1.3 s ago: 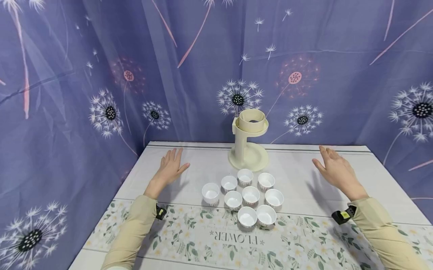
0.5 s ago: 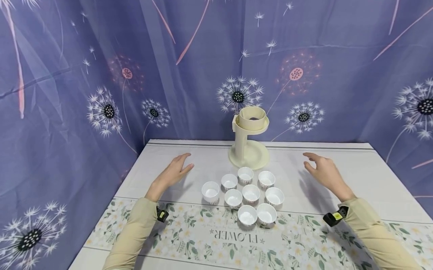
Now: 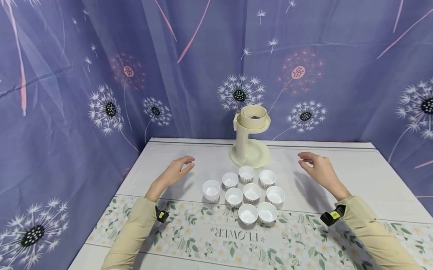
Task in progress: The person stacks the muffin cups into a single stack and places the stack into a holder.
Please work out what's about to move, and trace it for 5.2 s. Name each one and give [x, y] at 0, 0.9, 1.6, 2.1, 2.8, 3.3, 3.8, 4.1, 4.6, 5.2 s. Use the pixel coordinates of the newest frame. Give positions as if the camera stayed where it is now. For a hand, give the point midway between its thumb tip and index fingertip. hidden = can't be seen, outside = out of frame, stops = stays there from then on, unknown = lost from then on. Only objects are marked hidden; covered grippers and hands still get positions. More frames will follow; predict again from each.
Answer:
left hand: [197, 161] [204, 169] [209, 173] [213, 181] [216, 189] stops
right hand: [301, 158] [292, 160] [286, 161] [282, 163] [277, 164] [273, 166] [267, 167] [264, 168] [259, 167] [255, 169]

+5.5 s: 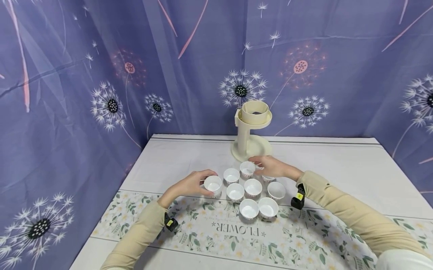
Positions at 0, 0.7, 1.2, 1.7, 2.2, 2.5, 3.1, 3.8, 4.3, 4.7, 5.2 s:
white paper muffin cup: [248, 170] [247, 170] [247, 170] [247, 169] [247, 168] [247, 169] [245, 169] [242, 170] [239, 171] [235, 172] [232, 173]
right hand: [254, 167] [250, 168] [248, 169] [248, 170] [248, 170] [248, 170] [247, 168] [243, 170] [241, 171] [237, 172] [233, 172]

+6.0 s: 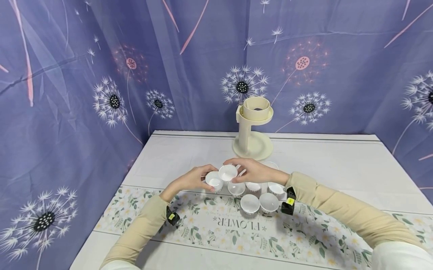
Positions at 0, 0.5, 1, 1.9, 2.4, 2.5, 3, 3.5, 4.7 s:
white paper muffin cup: [228, 173] [226, 175] [222, 175] [215, 177] [214, 178] stops
right hand: [230, 173] [227, 174] [225, 174] [217, 176] [217, 176] [218, 176] [223, 178] [223, 177] [238, 168]

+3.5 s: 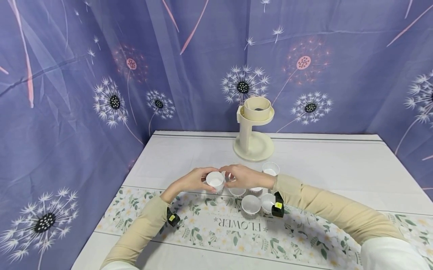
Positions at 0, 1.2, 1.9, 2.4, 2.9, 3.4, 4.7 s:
right hand: [224, 178] [239, 168] [237, 170] [235, 171] stops

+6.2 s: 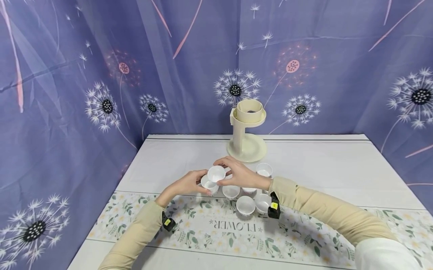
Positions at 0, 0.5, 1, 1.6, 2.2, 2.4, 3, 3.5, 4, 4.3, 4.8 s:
white paper muffin cup: [216, 175] [211, 178] [210, 179] stops
right hand: [217, 175] [213, 178] [211, 178] [215, 180] [217, 174] [219, 172] [224, 177] [228, 187] [229, 191] [229, 191] [227, 187]

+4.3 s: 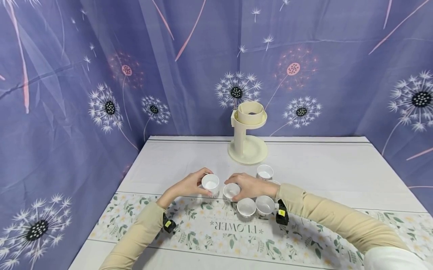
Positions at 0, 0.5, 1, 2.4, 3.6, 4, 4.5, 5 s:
white paper muffin cup: [231, 191] [230, 189] [229, 187] [230, 184] [226, 179] [226, 178] [226, 175] [224, 174]
right hand: [230, 192] [228, 189] [228, 186] [231, 183] [226, 179] [225, 178] [225, 176] [223, 173]

